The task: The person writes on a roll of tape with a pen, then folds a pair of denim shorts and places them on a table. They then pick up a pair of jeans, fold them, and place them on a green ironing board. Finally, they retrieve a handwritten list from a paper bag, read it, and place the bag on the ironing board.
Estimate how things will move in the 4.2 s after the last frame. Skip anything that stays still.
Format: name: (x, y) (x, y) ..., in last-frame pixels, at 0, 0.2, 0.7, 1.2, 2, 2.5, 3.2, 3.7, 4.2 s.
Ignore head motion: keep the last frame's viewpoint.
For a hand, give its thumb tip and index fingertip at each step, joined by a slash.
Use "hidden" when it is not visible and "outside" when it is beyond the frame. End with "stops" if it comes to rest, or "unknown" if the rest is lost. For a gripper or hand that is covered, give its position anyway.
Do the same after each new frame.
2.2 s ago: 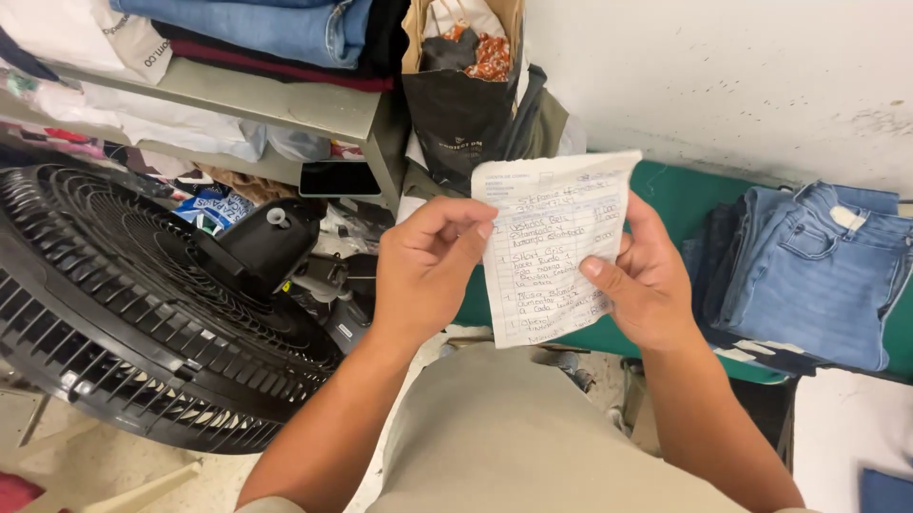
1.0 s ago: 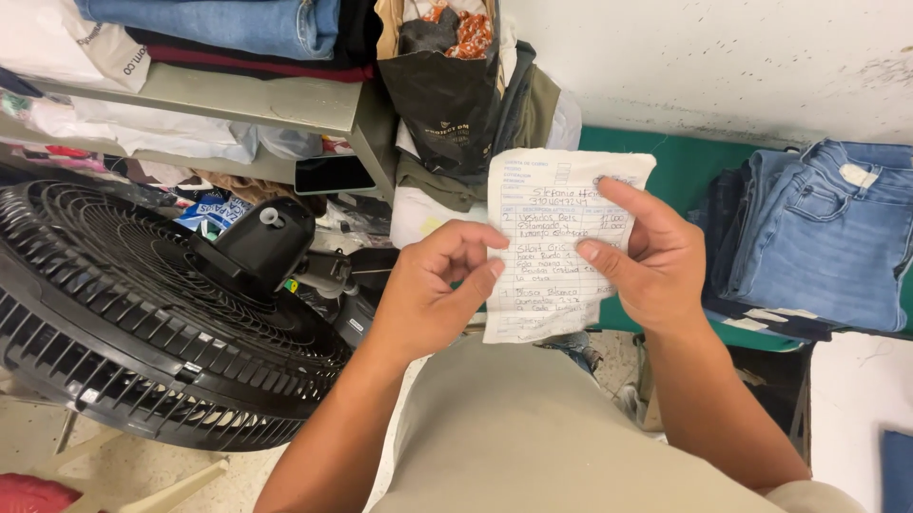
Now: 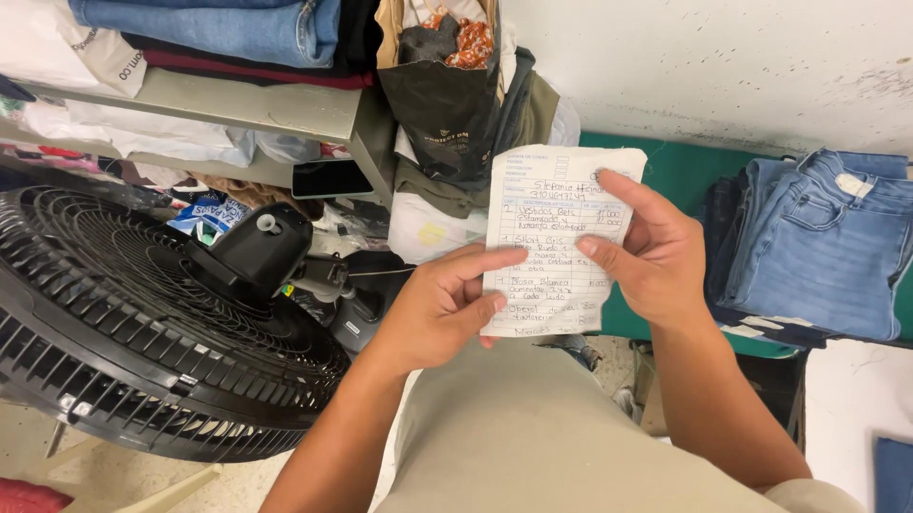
handwritten paper list: (558, 241) (555, 241) (542, 243) (551, 238) (518, 253) hidden hidden hidden hidden
black paper bag with gold logo: (442, 94) (442, 94) (442, 94) (442, 94) (442, 94) (442, 94) (442, 94) (458, 36) outside
left hand: (496, 302)/(526, 255) (491, 302)/(518, 251) (477, 305)/(497, 251) (476, 290)/(473, 229) (501, 254)/(520, 228) (441, 279)/(445, 259) (405, 304)/(399, 279) (430, 19)/outside outside
right hand: (580, 247)/(605, 176) (583, 248)/(605, 173) (578, 244)/(598, 166) (585, 242)/(610, 164) (518, 276)/(531, 271) (402, 20)/(437, 19) (397, 12)/(418, 2) outside unknown

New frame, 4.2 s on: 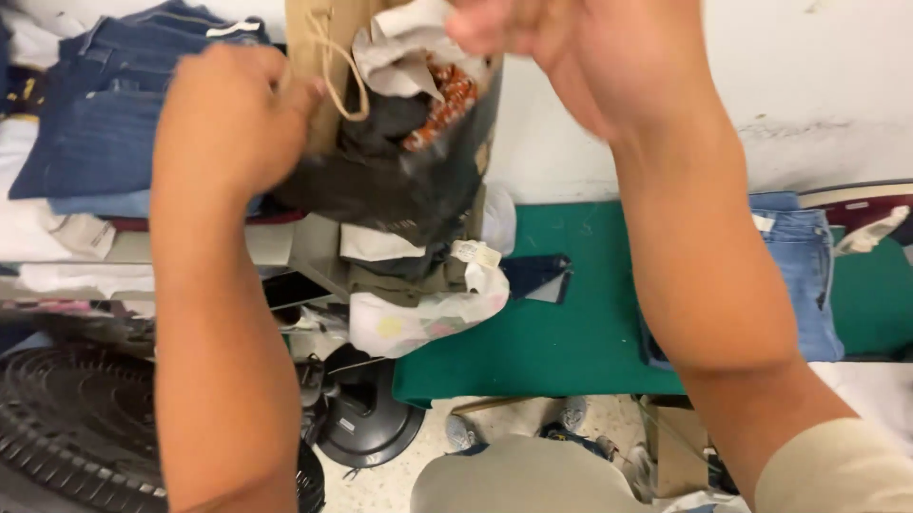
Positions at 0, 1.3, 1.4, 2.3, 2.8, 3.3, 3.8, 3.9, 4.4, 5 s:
black paper bag with gold logo: (397, 135) (648, 313) (655, 312) (688, 303) (643, 308) (636, 319) (649, 337) (646, 341) (639, 328) (619, 330)
left hand: (324, 82)/(283, 120) (620, 273)/(614, 285) (635, 272)/(628, 282) (620, 322)/(630, 297) (611, 338)/(590, 319) (577, 308)/(561, 324) (604, 343)/(589, 351) (596, 330)/(585, 358) (575, 310)/(571, 334) (608, 359)/(599, 345)

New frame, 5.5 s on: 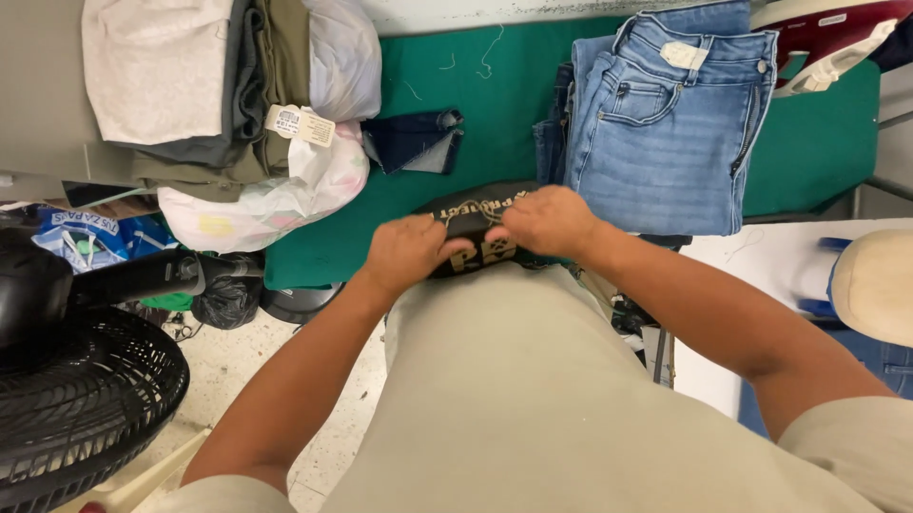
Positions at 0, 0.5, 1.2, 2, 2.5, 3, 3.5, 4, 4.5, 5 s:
black paper bag with gold logo: (479, 231) (456, 196) (459, 187) (457, 187) (437, 195) (441, 192) (448, 182) (467, 239) (456, 201) (448, 199)
left hand: (468, 244)/(432, 243) (433, 153)/(379, 165) (419, 185)/(406, 168) (395, 160)/(398, 172) (363, 149)/(367, 165) (398, 207)/(380, 170) (449, 146)/(413, 147) (490, 178)/(472, 193) (484, 160)/(475, 132) (477, 155)/(476, 119)
right hand: (491, 234)/(521, 224) (519, 120)/(538, 126) (525, 153)/(539, 148) (530, 124)/(542, 155) (510, 123)/(517, 149) (508, 236)/(542, 210) (491, 340)/(502, 329) (478, 314)/(485, 286) (469, 248)/(489, 234) (478, 309)/(486, 287)

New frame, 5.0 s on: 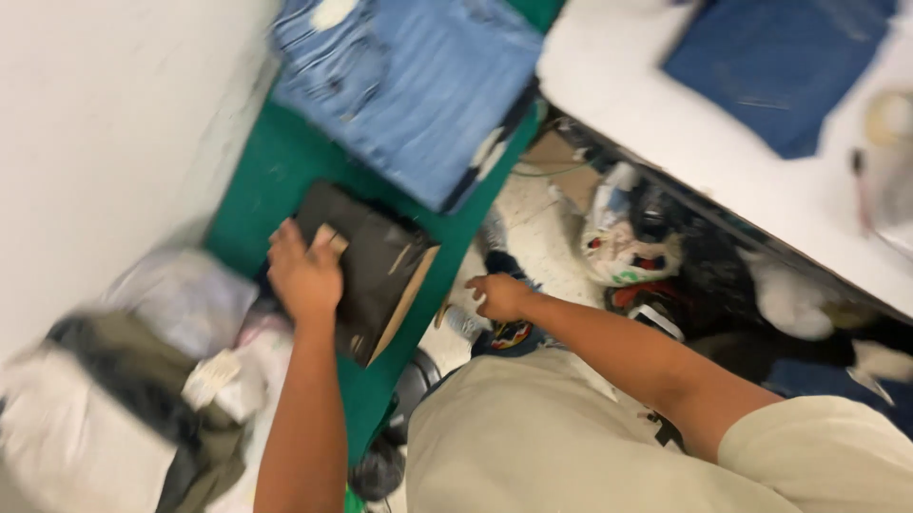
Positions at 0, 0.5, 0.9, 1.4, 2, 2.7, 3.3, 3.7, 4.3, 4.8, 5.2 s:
black paper bag with gold logo: (365, 271) (367, 241) stops
roll of masking tape: (890, 120) (890, 120) (890, 120) (886, 102) (573, 383) (495, 489) (513, 495) (502, 504) outside outside outside
red pen with black cap: (862, 191) (862, 191) (861, 162) (870, 119) (650, 317) outside (501, 509) outside outside outside outside
left hand: (323, 239)/(289, 222) (585, 332)/(587, 307) (630, 215)/(614, 204) (628, 234)/(611, 225) (581, 481)/(572, 444) outside outside outside outside outside outside
right hand: (478, 306)/(464, 285) (817, 265)/(814, 256) (841, 191)/(851, 182) (865, 129)/(883, 115) (617, 383)/(599, 352) outside outside/(465, 504) outside outside outside outside

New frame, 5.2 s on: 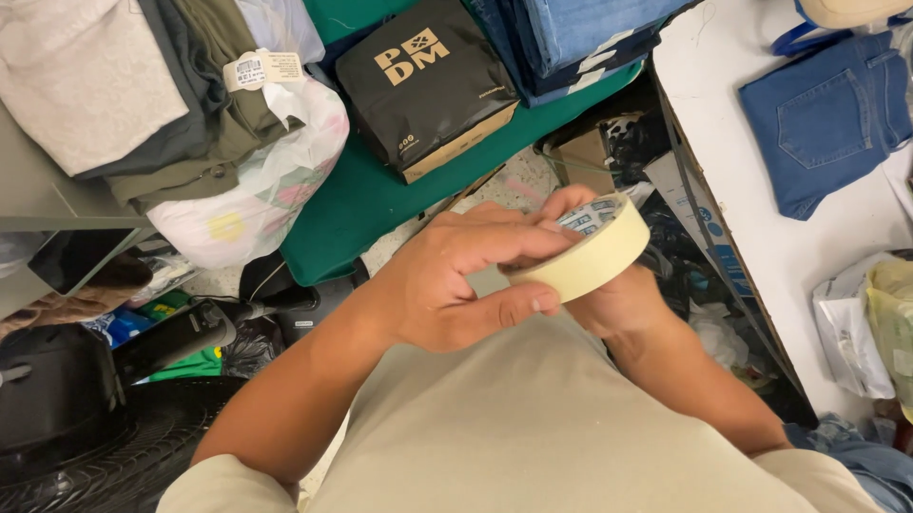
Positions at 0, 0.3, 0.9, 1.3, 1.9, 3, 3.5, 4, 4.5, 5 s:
roll of masking tape: (578, 249) (565, 301) (559, 315) (562, 321) (565, 315) (565, 312) (569, 316) (569, 323) (570, 322) (563, 314)
red pen with black cap: (531, 197) (641, 243) (741, 350) (743, 397) (748, 359) (750, 338) (758, 336) (754, 350) (755, 336) (749, 329)
left hand: (549, 297)/(578, 265) (554, 356)/(553, 343) (579, 374)/(558, 355) (587, 380)/(552, 354) (591, 378)/(555, 352) (587, 378)/(553, 352) (591, 386)/(559, 357) (590, 390)/(552, 361) (585, 386)/(551, 359) (578, 380)/(546, 351)
right hand: (563, 221)/(567, 213) (610, 295)/(596, 252) (611, 355)/(645, 356) (601, 355)/(633, 360) (612, 344)/(647, 345) (618, 334)/(659, 336) (627, 338)/(663, 343) (625, 342)/(667, 343) (629, 333)/(669, 332) (622, 332)/(660, 331)

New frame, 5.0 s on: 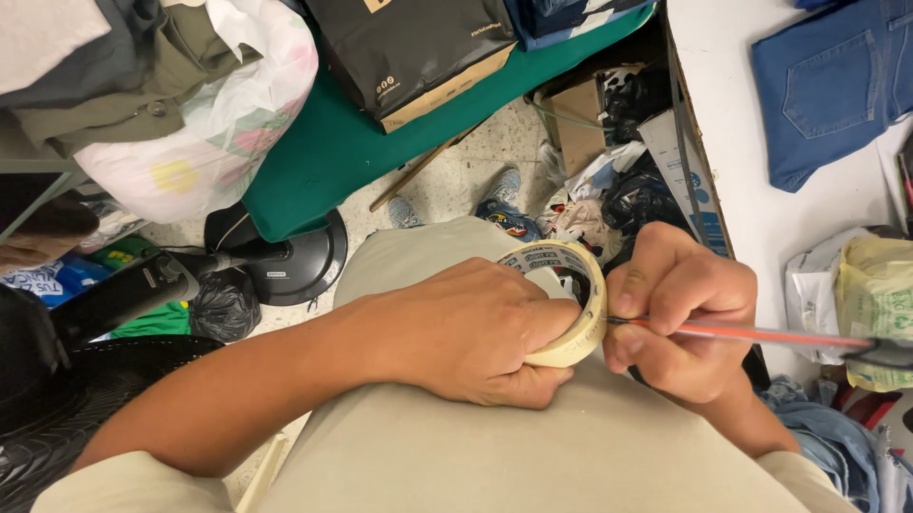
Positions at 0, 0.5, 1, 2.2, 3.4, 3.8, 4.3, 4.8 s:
roll of masking tape: (553, 301) (546, 294) (553, 298) (561, 307) (565, 309) (569, 312) (561, 309) (569, 309)
red pen with black cap: (762, 336) (749, 371) (758, 366) (768, 347) (771, 353) (775, 345) (768, 349) (778, 334)
right hand: (619, 327)/(662, 330) (594, 340)/(632, 349) (607, 342)/(646, 349) (622, 349)/(664, 354) (629, 345)/(671, 353) (634, 343)/(675, 352) (625, 338)/(671, 344) (639, 336)/(680, 339)

